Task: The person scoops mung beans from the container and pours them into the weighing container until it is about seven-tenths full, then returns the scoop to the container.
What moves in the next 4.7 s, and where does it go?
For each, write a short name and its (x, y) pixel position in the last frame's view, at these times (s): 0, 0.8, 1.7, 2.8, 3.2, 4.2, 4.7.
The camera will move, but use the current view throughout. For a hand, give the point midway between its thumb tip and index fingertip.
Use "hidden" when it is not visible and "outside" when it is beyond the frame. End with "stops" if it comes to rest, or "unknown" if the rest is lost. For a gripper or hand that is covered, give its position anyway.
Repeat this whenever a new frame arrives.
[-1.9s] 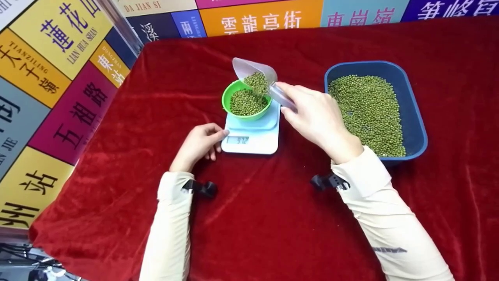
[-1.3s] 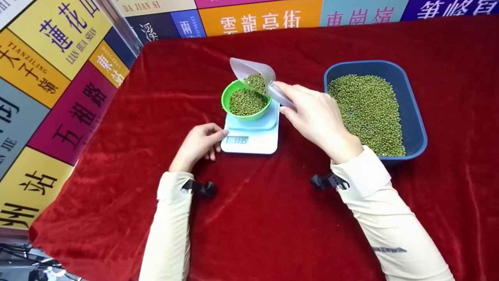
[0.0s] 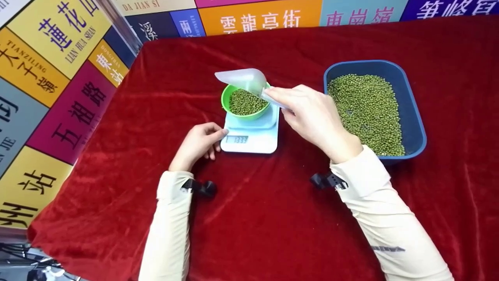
translucent plastic scoop: (250, 81) (281, 45) (397, 103) (461, 132) (435, 140) (412, 126) (393, 117)
right hand: (281, 94) (313, 69) (448, 100) outside (471, 77) (464, 110) (438, 116)

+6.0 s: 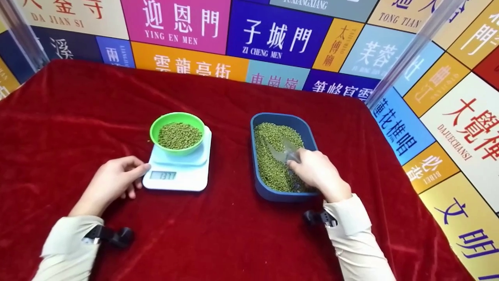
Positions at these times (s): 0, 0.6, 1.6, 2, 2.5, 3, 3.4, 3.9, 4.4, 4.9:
translucent plastic scoop: (284, 152) (283, 149) (286, 144) (285, 137) (289, 129) (291, 122) (288, 114) (280, 115) (265, 118) (243, 123)
right hand: (296, 158) (296, 158) (299, 154) (301, 150) (305, 145) (308, 140) (305, 137) (303, 139) (292, 140) (272, 139)

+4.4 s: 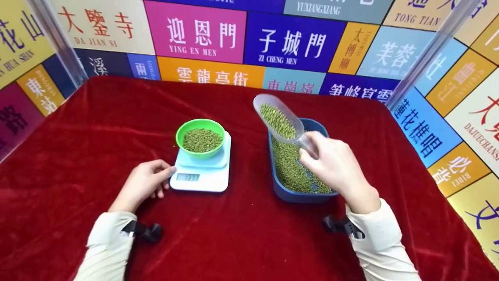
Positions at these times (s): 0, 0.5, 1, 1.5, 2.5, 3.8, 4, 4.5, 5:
translucent plastic scoop: (281, 122) (260, 127) (238, 126) (232, 126) (222, 121) (221, 117) (218, 118) (210, 118) (214, 114)
right hand: (307, 142) (288, 141) (267, 130) (259, 128) (249, 121) (252, 116) (248, 116) (242, 115) (247, 110)

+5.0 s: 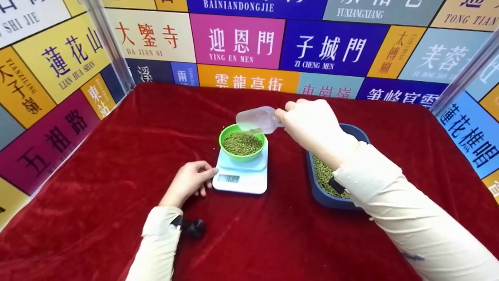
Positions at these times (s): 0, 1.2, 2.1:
translucent plastic scoop: (260, 120) (311, 131) hidden
right hand: (293, 116) (332, 139) unknown

